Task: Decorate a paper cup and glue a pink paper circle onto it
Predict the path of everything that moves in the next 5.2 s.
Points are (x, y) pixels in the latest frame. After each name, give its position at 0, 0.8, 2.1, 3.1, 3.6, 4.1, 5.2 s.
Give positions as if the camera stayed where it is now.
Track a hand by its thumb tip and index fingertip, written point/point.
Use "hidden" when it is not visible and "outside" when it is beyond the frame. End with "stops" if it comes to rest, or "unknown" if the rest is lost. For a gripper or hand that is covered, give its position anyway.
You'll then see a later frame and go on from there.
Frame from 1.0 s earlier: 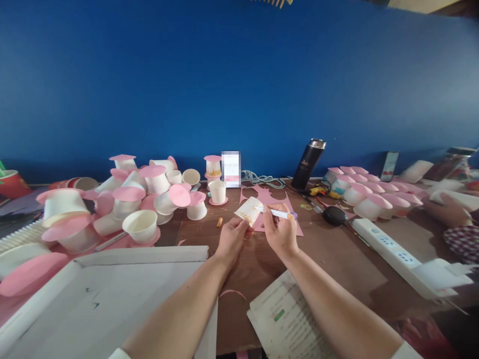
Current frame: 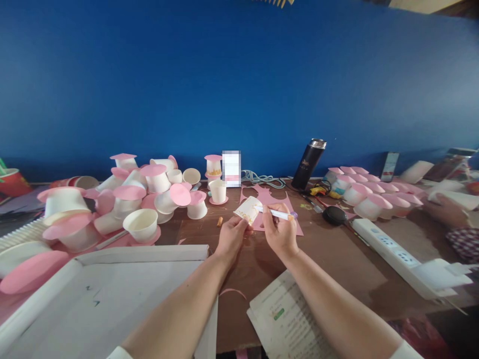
left hand: (248, 220)/(249, 226) (248, 218)/(249, 225) (248, 219)/(250, 225) (241, 215)/(241, 215) (244, 217)/(245, 217) stops

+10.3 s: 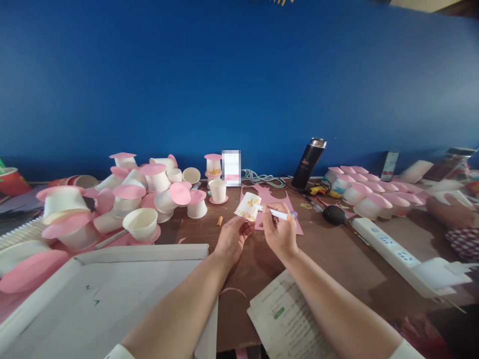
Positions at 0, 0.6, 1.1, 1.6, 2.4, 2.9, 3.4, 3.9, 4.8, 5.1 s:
white paper cup with orange drawings: (249, 206) (249, 207) (248, 207) (247, 207) (248, 207) (247, 207) (247, 208) (230, 197) (236, 200) (237, 200)
left hand: (246, 215)/(247, 217) (247, 217)/(248, 218) (243, 216)/(245, 217) (240, 215)/(240, 215) (242, 214)/(241, 215) (241, 214)/(241, 215) (241, 214)/(240, 215) (228, 209)/(229, 206) (229, 211)/(230, 210) (230, 212)/(230, 210)

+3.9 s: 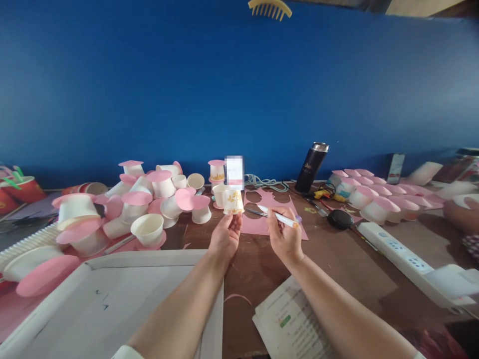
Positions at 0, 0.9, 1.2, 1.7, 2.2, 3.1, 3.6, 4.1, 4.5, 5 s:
white paper cup with orange drawings: (234, 202) (240, 205) (240, 205) (241, 207) (240, 206) (241, 206) (242, 209) (243, 210) (239, 205) (238, 204)

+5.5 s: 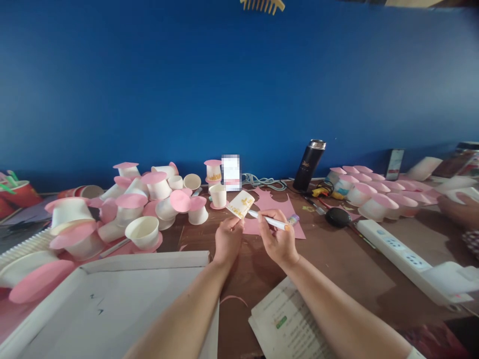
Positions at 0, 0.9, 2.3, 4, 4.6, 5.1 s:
white paper cup with orange drawings: (241, 204) (243, 207) (238, 206) (224, 213) (223, 209) (222, 204)
white marker pen: (269, 220) (271, 220) (268, 219) (251, 235) (240, 256) (238, 256)
left hand: (242, 221)/(246, 229) (240, 218)/(241, 219) (231, 219)/(230, 217) (209, 217)/(211, 211) unknown
right hand: (260, 219)/(259, 216) (260, 219)/(260, 215) (260, 219)/(259, 215) (247, 240)/(241, 232) (242, 276)/(233, 245) (247, 264)/(237, 251)

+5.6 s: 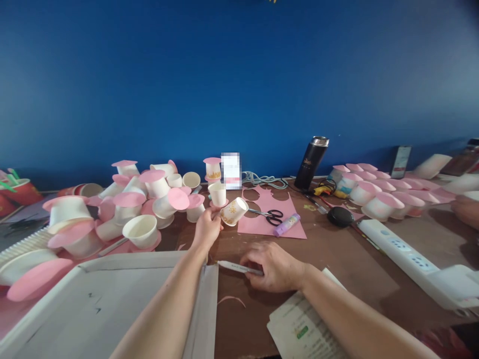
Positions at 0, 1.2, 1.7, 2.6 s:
white marker pen: (239, 268) (249, 227) (260, 221) (249, 215)
small orange marker cap: (222, 226) (217, 208) (228, 210) (231, 213)
left hand: (220, 216)/(221, 210) (220, 212)/(221, 204) (233, 213)/(234, 206) (233, 212)/(232, 208)
right hand: (250, 274)/(243, 270) (258, 241)/(254, 237) (268, 224)/(263, 222) (257, 213)/(256, 217)

